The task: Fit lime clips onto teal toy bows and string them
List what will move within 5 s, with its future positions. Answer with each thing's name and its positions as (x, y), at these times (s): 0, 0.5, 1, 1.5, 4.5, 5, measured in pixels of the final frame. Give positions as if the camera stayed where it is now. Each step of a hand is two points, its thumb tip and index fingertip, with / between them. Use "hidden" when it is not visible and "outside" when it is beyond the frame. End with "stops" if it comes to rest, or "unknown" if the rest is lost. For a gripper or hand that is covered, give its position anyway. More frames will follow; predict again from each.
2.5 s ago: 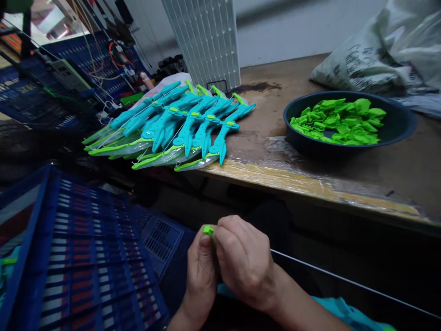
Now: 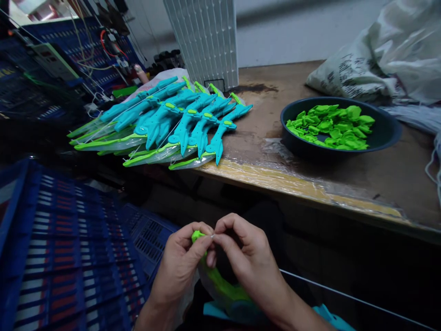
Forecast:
teal and lime toy bow: (238, 303) (309, 309) (316, 309) (315, 309) hidden hidden
white bowstring: (324, 288) (303, 266) (306, 267) (307, 264) hidden hidden
right hand: (215, 233)/(216, 243) (219, 240)/(208, 241) (218, 246)/(211, 244) (228, 243)/(223, 249) (236, 273)/(227, 270) (333, 126)/(332, 127)

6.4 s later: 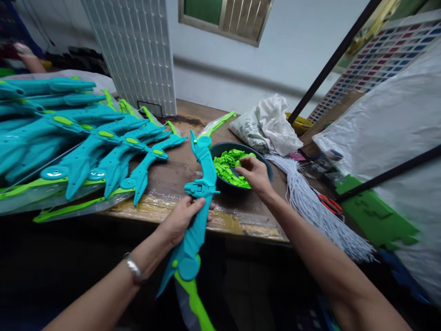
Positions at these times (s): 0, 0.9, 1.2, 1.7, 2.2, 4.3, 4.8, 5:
teal and lime toy bow: (202, 191) (199, 258) (197, 268) (201, 277) (190, 288) (135, 230) (160, 260) (160, 272)
lime plastic clip: (238, 165) (207, 277) (204, 286) (207, 293) (191, 306) hidden hidden hidden
lime plastic clip: hidden hidden hidden hidden hidden hidden (194, 254) (174, 287)
left hand: (210, 198)/(207, 200) (207, 283)/(213, 253) (205, 291)/(213, 261) (207, 300)/(214, 275) (186, 310)/(187, 303) (96, 216)/(168, 213) (157, 259)/(171, 255) (171, 280)/(174, 263)
right hand: (233, 168)/(236, 164) (220, 285)/(219, 290) (212, 306)/(209, 297) (207, 316)/(209, 304) (198, 321)/(237, 278) (244, 161)/(246, 167) (198, 252)/(193, 245) (184, 283)/(175, 279)

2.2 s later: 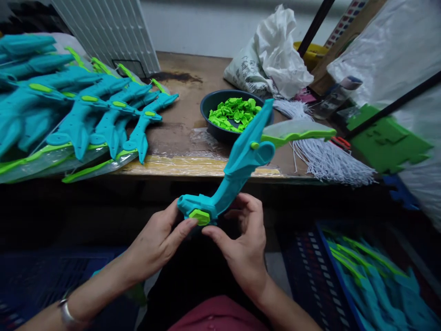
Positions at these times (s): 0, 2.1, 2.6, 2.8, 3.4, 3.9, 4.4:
teal and lime toy bow: (197, 207) (137, 166) (168, 190) (170, 197) (179, 204) (190, 220) (194, 230)
lime plastic clip: hidden hidden (193, 178) (178, 197) (192, 205) (201, 225) (192, 241)
left hand: (196, 218)/(197, 217) (97, 154)/(165, 154) (164, 187)/(178, 189) (179, 199)/(181, 192) (192, 209)/(192, 208) (201, 225)/(196, 229) (194, 227)/(197, 230)
right hand: (206, 224)/(236, 196) (242, 106)/(245, 113) (196, 175)/(191, 171) (187, 195)/(177, 191) (193, 209)/(200, 188) (194, 231)/(197, 229) (296, 167)/(297, 166)

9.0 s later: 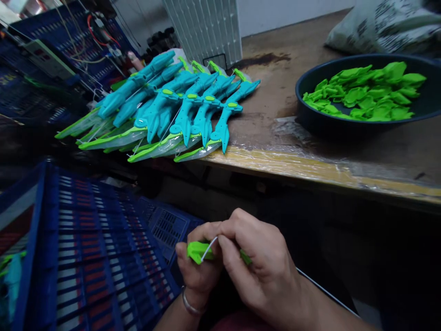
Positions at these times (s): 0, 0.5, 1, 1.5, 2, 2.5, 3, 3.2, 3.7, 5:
teal and lime toy bow: hidden hidden (267, 292) (295, 303) (289, 298) (286, 289) (288, 286) (288, 289) (319, 284) (307, 287)
white bowstring: (317, 285) (314, 288) (355, 266) (333, 243) (331, 253) (330, 257) (325, 252) (320, 245) (315, 240) (338, 245)
right hand: (224, 239)/(207, 246) (216, 252)/(205, 258) (220, 225)/(215, 221) (237, 210)/(229, 214) (216, 211)/(222, 222) (217, 207)/(223, 224) (221, 207)/(224, 220) (224, 209)/(226, 220) (229, 215)/(229, 224) (239, 215)/(239, 220)

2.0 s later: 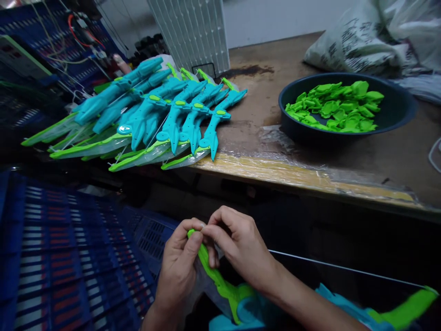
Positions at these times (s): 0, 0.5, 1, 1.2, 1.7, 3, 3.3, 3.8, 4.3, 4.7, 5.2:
teal and lime toy bow: (276, 313) (274, 302) (275, 298) (275, 302) (304, 293) (293, 298) (290, 305) (294, 307) (290, 303) (291, 300) (289, 305)
white bowstring: (314, 262) (313, 266) (309, 260) (304, 254) (299, 248) (320, 253) (327, 255) (328, 252) (323, 253) (328, 254) (328, 256)
left hand: (202, 230)/(205, 229) (205, 228)/(207, 229) (210, 223)/(210, 226) (209, 222)/(212, 229) (213, 219)/(217, 231) (220, 222)/(224, 235) (219, 222)/(225, 232) (225, 220)/(227, 229) (224, 222)/(224, 233) (229, 222)/(229, 232) (227, 226)/(227, 235)
right hand: (203, 224)/(209, 235) (204, 220)/(211, 236) (209, 218)/(212, 232) (211, 220)/(214, 232) (217, 226)/(218, 235) (227, 226)/(227, 231) (228, 227)/(224, 232) (229, 235)/(221, 233) (231, 223)/(229, 231) (235, 221)/(234, 226) (236, 227)/(227, 231)

